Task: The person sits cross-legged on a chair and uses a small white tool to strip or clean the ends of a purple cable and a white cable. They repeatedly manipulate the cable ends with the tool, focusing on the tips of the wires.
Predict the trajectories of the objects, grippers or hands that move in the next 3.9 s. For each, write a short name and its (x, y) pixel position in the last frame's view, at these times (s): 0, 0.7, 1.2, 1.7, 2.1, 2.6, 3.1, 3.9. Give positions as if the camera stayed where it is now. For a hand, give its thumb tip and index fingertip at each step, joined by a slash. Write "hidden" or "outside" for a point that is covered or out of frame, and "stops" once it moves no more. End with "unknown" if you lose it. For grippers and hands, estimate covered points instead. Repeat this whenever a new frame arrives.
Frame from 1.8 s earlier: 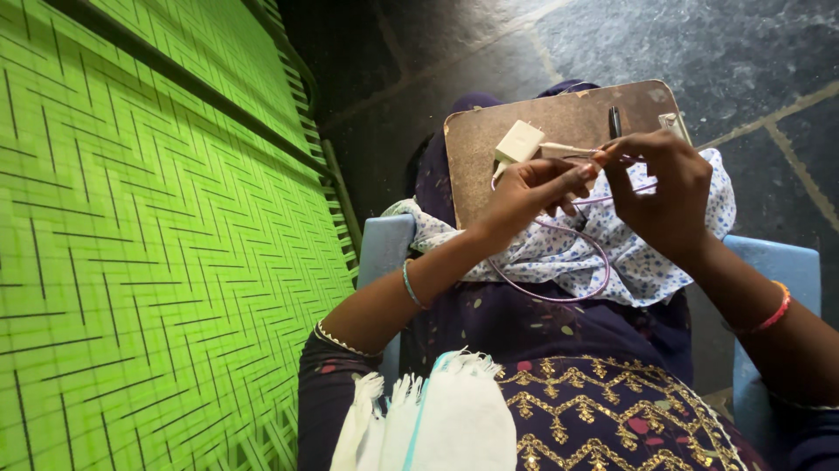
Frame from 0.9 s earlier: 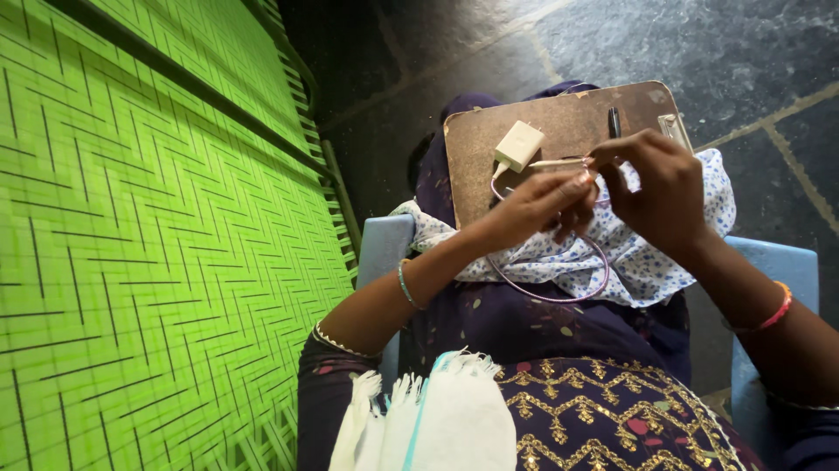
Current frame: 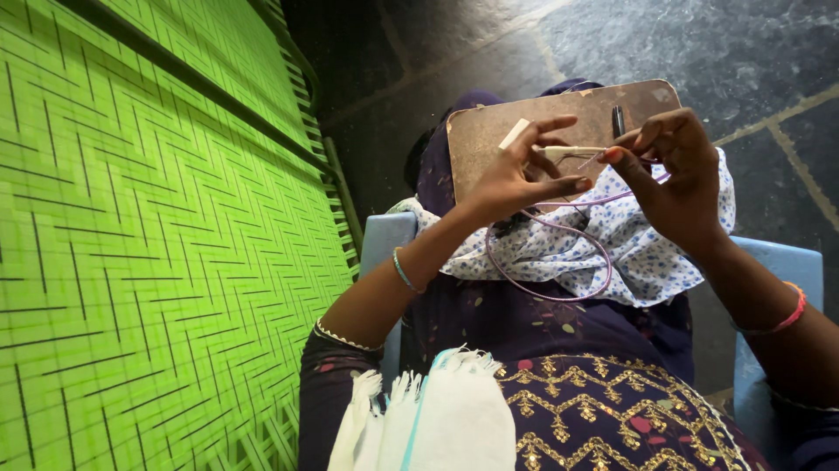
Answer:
left hand: (580, 190)/(573, 122) (582, 172)/(591, 180) (567, 165)/(557, 169) (591, 196)/(591, 211) (587, 211)/(576, 213) (585, 176)/(595, 137) (571, 163)/(573, 149) (567, 183)/(562, 180)
right hand: (612, 154)/(642, 147) (610, 149)/(638, 147) (597, 180)/(597, 174) (597, 167)/(591, 161) (596, 159)/(603, 130) (609, 161)/(625, 125) (586, 169)/(590, 156) (582, 199)/(577, 182)

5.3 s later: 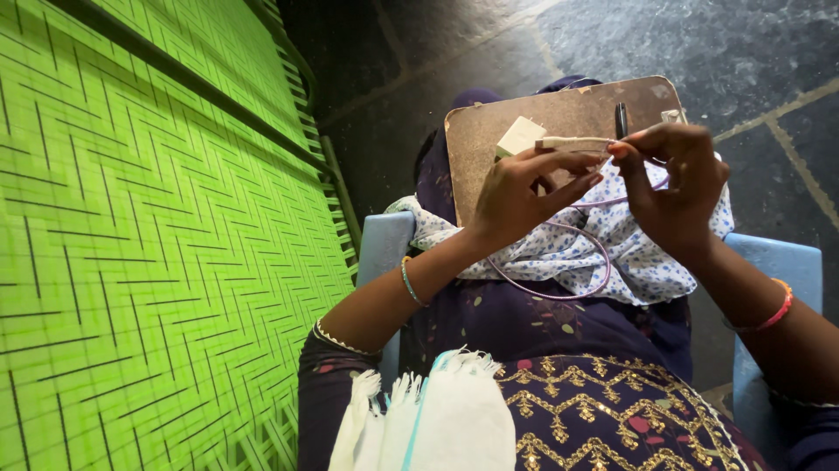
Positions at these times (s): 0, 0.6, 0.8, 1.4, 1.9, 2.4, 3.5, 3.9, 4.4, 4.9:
left hand: (594, 181)/(596, 158) (565, 167)/(550, 170) (584, 178)/(576, 193) (555, 151)/(540, 164) (571, 163)/(553, 174) (594, 212)/(568, 216) (540, 140)/(519, 151) (591, 217)/(565, 217) (534, 118)/(538, 128) (591, 205)/(593, 205)
right hand: (615, 150)/(647, 138) (596, 183)/(601, 173) (617, 143)/(647, 139) (602, 174)/(611, 168) (583, 195)/(580, 193) (618, 145)/(623, 140) (573, 212)/(569, 199) (621, 136)/(614, 120) (586, 189)/(581, 180) (612, 143)/(610, 141)

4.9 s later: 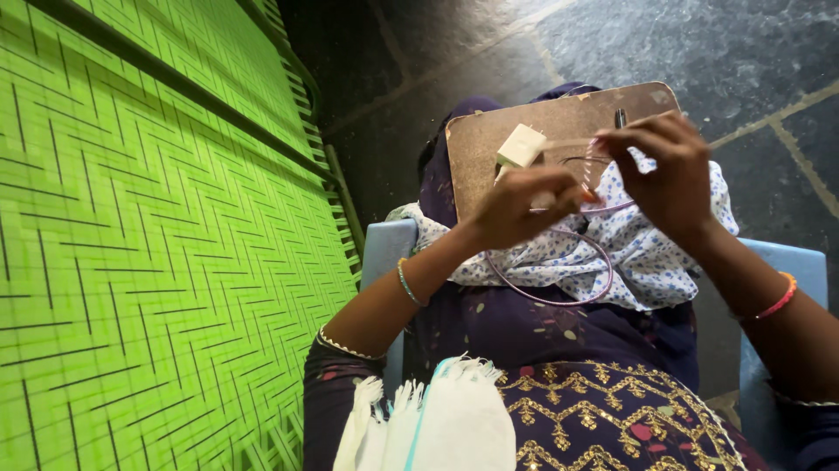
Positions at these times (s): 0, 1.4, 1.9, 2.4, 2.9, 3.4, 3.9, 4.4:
left hand: (585, 204)/(587, 204) (578, 165)/(575, 125) (576, 171)/(582, 160) (567, 166)/(589, 184) (587, 172)/(593, 207) (560, 169)/(558, 169) (538, 136)/(531, 149) (580, 200)/(576, 208)
right hand: (607, 143)/(604, 141) (601, 145)/(602, 148) (608, 143)/(603, 146) (620, 132)/(613, 124) (622, 125)/(628, 127) (608, 149)/(610, 142) (581, 190)/(580, 182) (617, 136)/(618, 135)

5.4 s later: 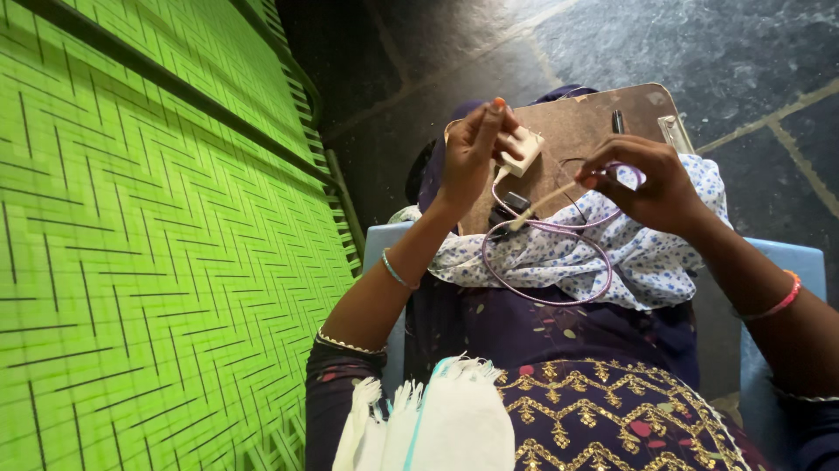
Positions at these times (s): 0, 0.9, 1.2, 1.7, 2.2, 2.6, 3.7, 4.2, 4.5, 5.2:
left hand: (494, 109)/(516, 126) (541, 154)/(551, 157) (574, 176)/(583, 198) (524, 126)/(529, 159) (576, 214)/(577, 233) (528, 138)/(555, 149) (567, 167)/(583, 155) (566, 158)/(551, 151) (577, 195)/(580, 184) (578, 202)/(578, 199)
right hand: (587, 181)/(587, 174) (601, 171)/(603, 164) (625, 130)/(625, 128) (589, 182)/(590, 174) (630, 123)/(630, 120) (586, 188)/(589, 177) (591, 163)/(602, 146) (593, 170)/(591, 173) (605, 156)/(620, 166) (613, 147)/(625, 160)

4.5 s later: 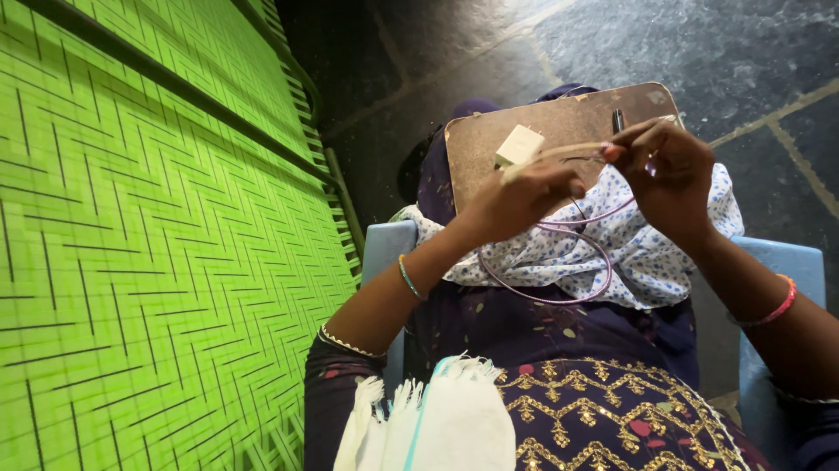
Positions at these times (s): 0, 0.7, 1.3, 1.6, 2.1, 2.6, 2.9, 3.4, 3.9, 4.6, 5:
white charging cable with purple spiral wrap: (572, 232) (572, 234) (570, 233) (589, 245) (569, 230) (573, 234) (570, 232) (580, 240) (569, 231) stops
left hand: (579, 194)/(581, 183) (579, 201)/(579, 199) (543, 181)/(552, 163) (604, 239)/(592, 226) (549, 173)/(546, 163) (580, 192)/(575, 182) (527, 124)/(520, 137) (592, 224)/(581, 221) (549, 147)/(566, 131) (562, 185)/(583, 173) (575, 189)/(591, 191)
right hand: (607, 155)/(621, 165) (614, 147)/(627, 159) (603, 173)/(616, 190) (614, 152)/(612, 169) (594, 164)/(598, 160) (585, 170)/(577, 165) (582, 183)/(579, 169) (624, 138)/(606, 123) (587, 176)/(581, 167) (594, 166)/(590, 156) (603, 149)/(600, 143)

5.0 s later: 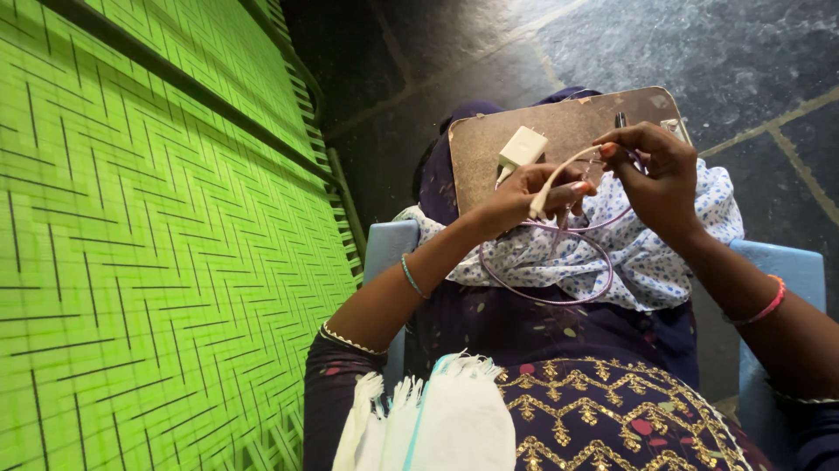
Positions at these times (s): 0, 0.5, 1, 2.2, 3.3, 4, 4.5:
left hand: (576, 187)/(592, 190) (549, 148)/(571, 144) (568, 197)/(589, 179) (582, 191)/(587, 176) (584, 195)/(594, 202) (556, 174)/(562, 177) (538, 142)/(572, 128)
right hand: (604, 147)/(602, 142) (574, 184)/(570, 176) (593, 168)/(593, 163) (612, 145)/(610, 136) (628, 126)/(630, 129) (604, 154)/(603, 157) (598, 144)/(597, 134)

